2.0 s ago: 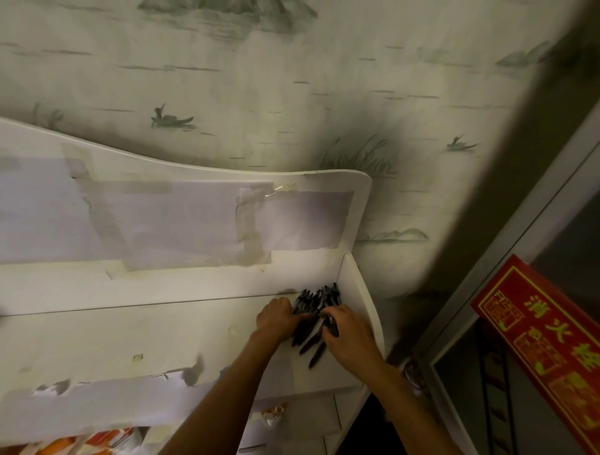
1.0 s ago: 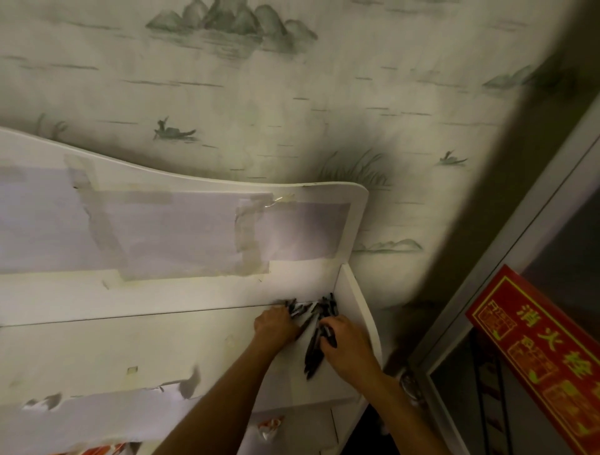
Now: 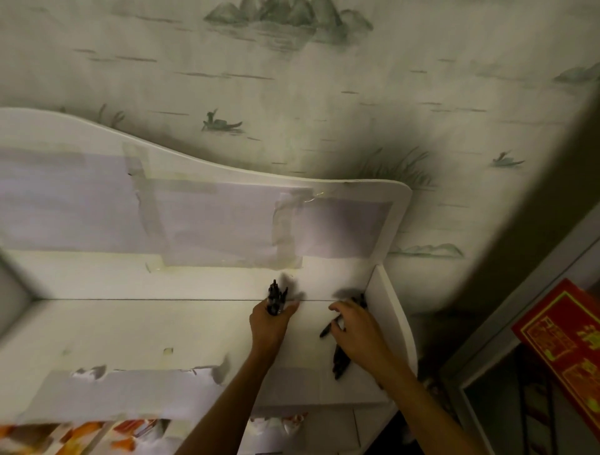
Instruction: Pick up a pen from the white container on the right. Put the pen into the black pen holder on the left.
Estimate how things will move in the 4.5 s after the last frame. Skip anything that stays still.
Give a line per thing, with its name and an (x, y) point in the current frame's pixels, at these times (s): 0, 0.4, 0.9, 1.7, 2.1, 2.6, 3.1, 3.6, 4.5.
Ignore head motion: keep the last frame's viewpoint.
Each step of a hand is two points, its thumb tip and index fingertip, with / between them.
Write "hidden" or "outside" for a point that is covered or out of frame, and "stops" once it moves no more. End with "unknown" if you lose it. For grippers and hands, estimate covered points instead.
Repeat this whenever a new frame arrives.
bunch of black pens: (276, 299) (276, 306) (245, 297) outside outside outside outside outside outside
left hand: (297, 302)/(289, 309) (286, 301)/(288, 317) (264, 289)/(268, 299) (13, 343)/outside outside outside outside outside outside
right hand: (332, 318)/(330, 303) (331, 319)/(328, 303) (309, 310)/(305, 295) (93, 325)/(98, 300) outside outside outside outside outside

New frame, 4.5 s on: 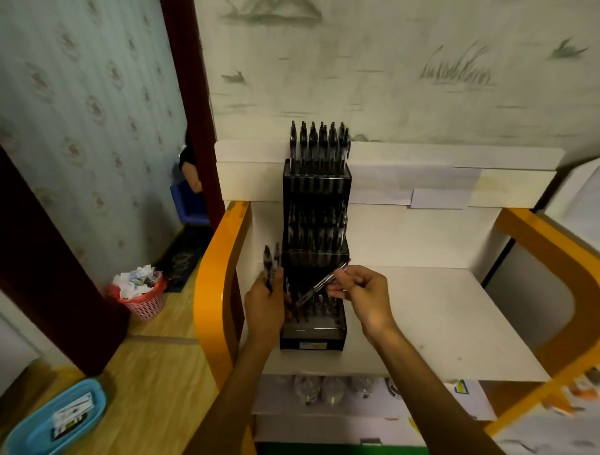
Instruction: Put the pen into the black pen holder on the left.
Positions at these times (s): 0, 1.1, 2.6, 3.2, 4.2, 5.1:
bunch of black pens: (271, 268) (282, 275) (266, 273) (277, 274) (291, 276) (279, 273)
black pen: (321, 284) (320, 300) hidden hidden hidden hidden
black pen: hidden hidden (331, 287) (329, 301) hidden hidden
black pen: hidden hidden hidden hidden (338, 270) (338, 300)
left hand: (280, 270)/(285, 286) (288, 285)/(291, 278) (273, 281)/(279, 283) (286, 285)/(290, 289) (296, 280)/(302, 289) (279, 281)/(288, 285)
right hand: (337, 271)/(333, 276) (320, 290)/(327, 305) (331, 274)/(334, 284) (327, 292)/(338, 308) (346, 260)/(340, 262) (337, 289)/(341, 300)

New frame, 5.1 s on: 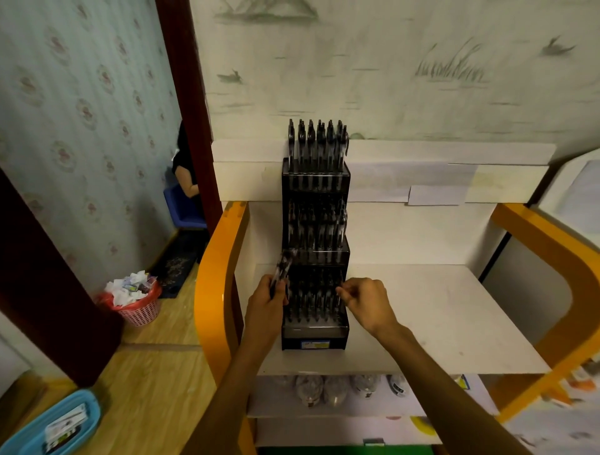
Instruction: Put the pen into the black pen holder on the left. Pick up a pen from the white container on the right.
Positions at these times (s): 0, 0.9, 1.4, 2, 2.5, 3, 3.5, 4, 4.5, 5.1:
bunch of black pens: (280, 272) (283, 278) (271, 268) (272, 266) (286, 269) (307, 277) (301, 297) hidden hidden hidden
black pen: hidden (306, 270) (295, 292) (292, 306) hidden hidden hidden hidden hidden hidden
left hand: (281, 280)/(289, 284) (290, 280)/(299, 280) (269, 281)/(278, 289) (268, 275)/(276, 282) (282, 276)/(289, 279) (286, 277)/(287, 274) (286, 280)/(285, 271) (305, 278)/(304, 269) (452, 298)/(448, 278) outside
right hand: (339, 287)/(343, 298) (311, 260)/(309, 264) (298, 277)/(299, 278) (291, 294)/(298, 307) (294, 273)/(294, 269) (315, 267)/(313, 276) (306, 283)/(307, 293) (320, 294)/(320, 295) (469, 313)/(464, 297) outside

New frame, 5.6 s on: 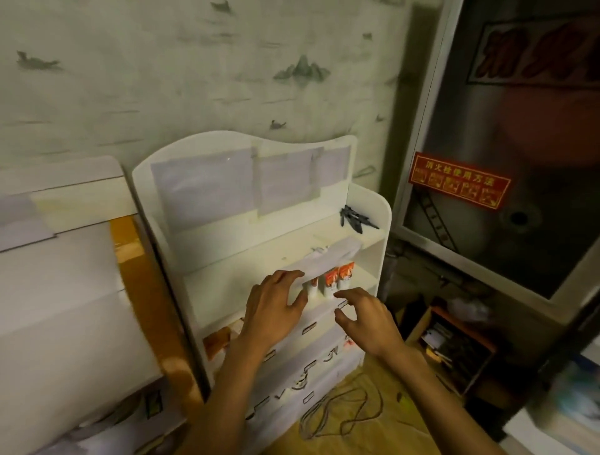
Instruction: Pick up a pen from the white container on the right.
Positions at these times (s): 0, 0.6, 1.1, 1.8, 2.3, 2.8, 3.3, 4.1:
bunch of black pens: (352, 220) (352, 220) (352, 220) (352, 220) (351, 217) (337, 219) (332, 211) (328, 207)
left hand: (305, 289)/(302, 273) (340, 220)/(335, 213) (352, 208)/(346, 204) (352, 216)/(343, 219) (358, 216)/(339, 222) (342, 225)/(334, 227) (339, 217)/(338, 219) (334, 205)/(333, 211)
right hand: (334, 309)/(332, 293) (363, 230)/(360, 223) (370, 205)/(365, 200) (374, 187)/(369, 183) (372, 186)/(367, 181) (370, 186)/(365, 182) (354, 194)/(348, 191) (351, 217)/(351, 218)

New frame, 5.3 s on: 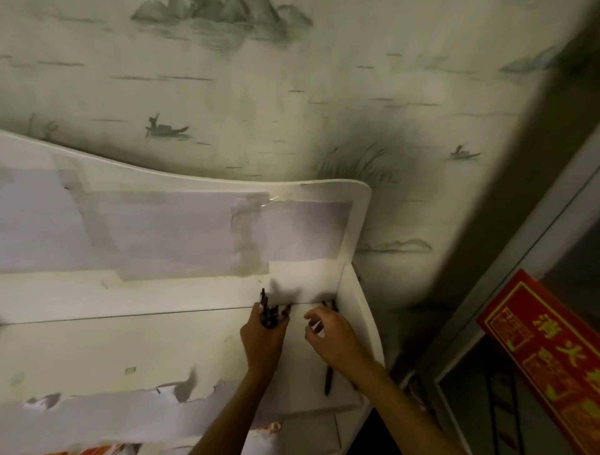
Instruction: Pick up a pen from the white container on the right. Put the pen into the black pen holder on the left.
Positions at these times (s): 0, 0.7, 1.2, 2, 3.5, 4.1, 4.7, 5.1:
bunch of black pens: (270, 313) (244, 306) (85, 340) hidden outside outside outside outside
left hand: (286, 311)/(278, 311) (262, 304)/(259, 323) (114, 344)/(103, 365) outside outside outside outside outside
right hand: (303, 328)/(303, 316) (292, 316)/(290, 306) (181, 323)/(179, 312) outside outside outside outside outside

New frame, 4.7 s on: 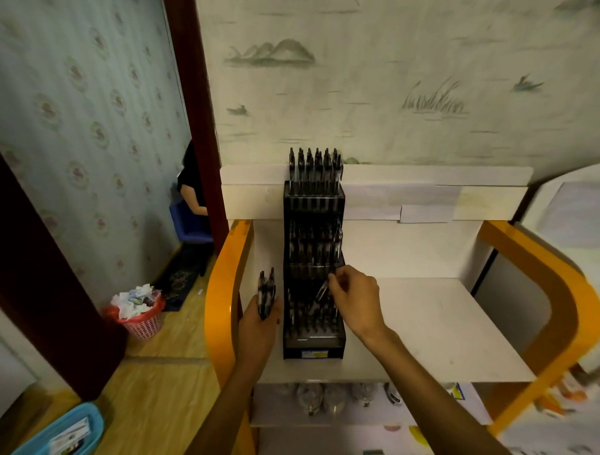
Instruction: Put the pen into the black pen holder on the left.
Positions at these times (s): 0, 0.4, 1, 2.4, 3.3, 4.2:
bunch of black pens: (266, 294) (262, 287) (273, 289) (267, 284) (292, 289) (277, 284)
black pen: (322, 291) (314, 303) (313, 316) hidden hidden hidden
black pen: hidden hidden hidden hidden (313, 283) (334, 302)
left hand: (278, 298)/(275, 302) (274, 292)/(273, 291) (280, 296)/(285, 294) (275, 288)/(274, 282) (303, 294)/(303, 290) (283, 289)/(287, 295)
right hand: (331, 274)/(333, 284) (320, 285)/(321, 292) (317, 306)/(318, 316) (327, 293)/(331, 306) (333, 303)/(326, 306) (340, 283)/(342, 296)

